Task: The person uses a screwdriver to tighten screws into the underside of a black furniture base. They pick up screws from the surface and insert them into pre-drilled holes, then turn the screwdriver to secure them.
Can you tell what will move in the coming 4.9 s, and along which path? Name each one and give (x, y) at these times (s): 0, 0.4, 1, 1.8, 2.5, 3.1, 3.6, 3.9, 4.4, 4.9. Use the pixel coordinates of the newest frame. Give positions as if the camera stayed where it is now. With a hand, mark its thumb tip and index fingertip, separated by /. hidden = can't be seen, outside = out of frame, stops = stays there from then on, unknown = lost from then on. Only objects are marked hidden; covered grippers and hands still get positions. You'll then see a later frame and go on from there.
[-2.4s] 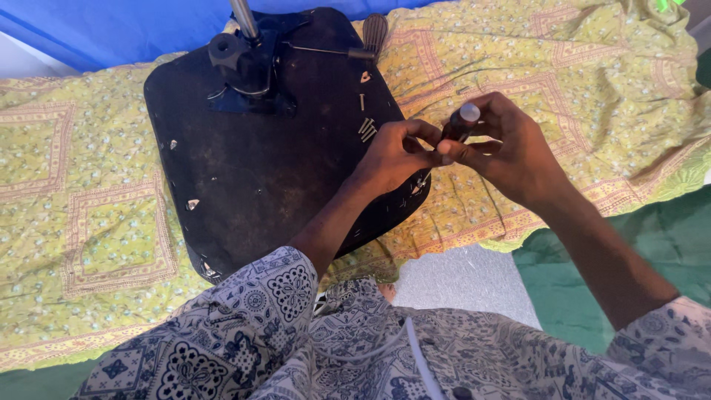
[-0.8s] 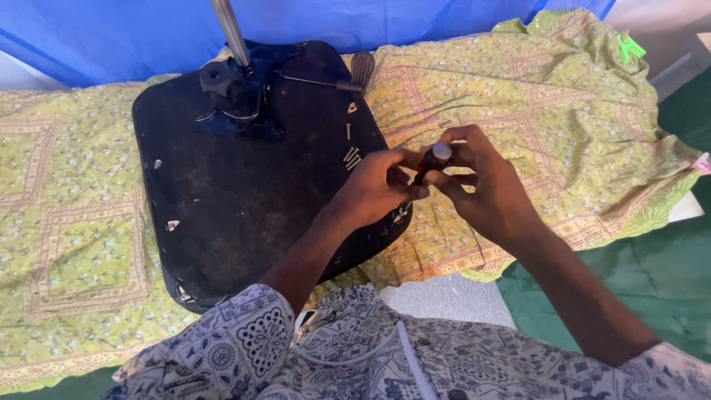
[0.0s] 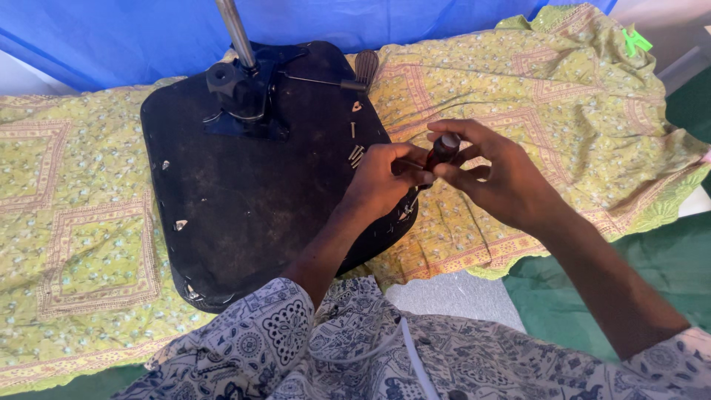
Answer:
left hand: (436, 178)/(435, 162) (438, 181)/(434, 154) (435, 178)/(438, 147) (436, 178)/(431, 142) (439, 192)/(432, 155) (436, 190)/(432, 152) (433, 184)/(436, 145) (436, 193)/(433, 148) (442, 183)/(438, 147) (437, 189)/(432, 148)

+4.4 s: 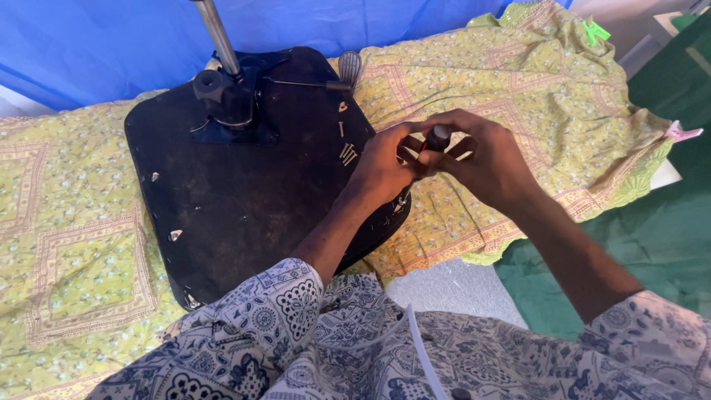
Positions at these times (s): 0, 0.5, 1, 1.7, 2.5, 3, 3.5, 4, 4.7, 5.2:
left hand: (434, 168)/(427, 133) (430, 174)/(420, 136) (436, 179)/(424, 138) (430, 170)/(422, 155) (433, 176)/(417, 159) (434, 178)/(420, 154) (429, 173)/(416, 155) (427, 175)/(419, 153) (427, 171)/(411, 136) (424, 161)/(420, 127)

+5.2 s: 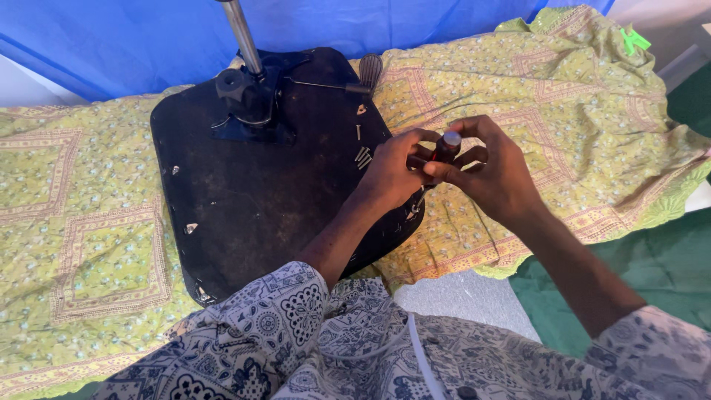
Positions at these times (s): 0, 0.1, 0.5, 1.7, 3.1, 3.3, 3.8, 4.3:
left hand: (440, 172)/(438, 137) (435, 174)/(439, 136) (441, 182)/(427, 131) (443, 186)/(439, 165) (446, 186)/(437, 167) (443, 184)/(441, 168) (445, 185)/(442, 166) (445, 188)/(440, 159)
right hand: (435, 169)/(450, 132) (440, 169)/(442, 133) (427, 171)/(442, 134) (442, 174)/(435, 134) (436, 175)/(458, 144) (440, 174)/(440, 141) (443, 177)/(446, 143) (435, 172)/(452, 139)

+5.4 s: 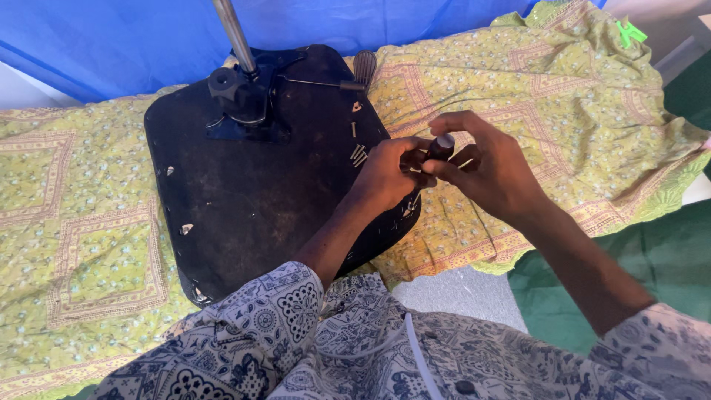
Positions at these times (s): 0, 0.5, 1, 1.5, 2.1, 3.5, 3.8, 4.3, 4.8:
left hand: (437, 180)/(437, 150) (438, 180)/(435, 150) (441, 186)/(435, 156) (447, 191)/(439, 150) (437, 184)/(428, 161) (441, 185)/(428, 162) (440, 181)/(437, 164) stops
right hand: (430, 169)/(439, 135) (425, 168)/(445, 138) (425, 169)/(449, 135) (430, 174)/(452, 146) (426, 171)/(442, 138) (429, 170)/(444, 138) (437, 169)/(430, 139) (435, 171)/(434, 141) (438, 175)/(437, 145)

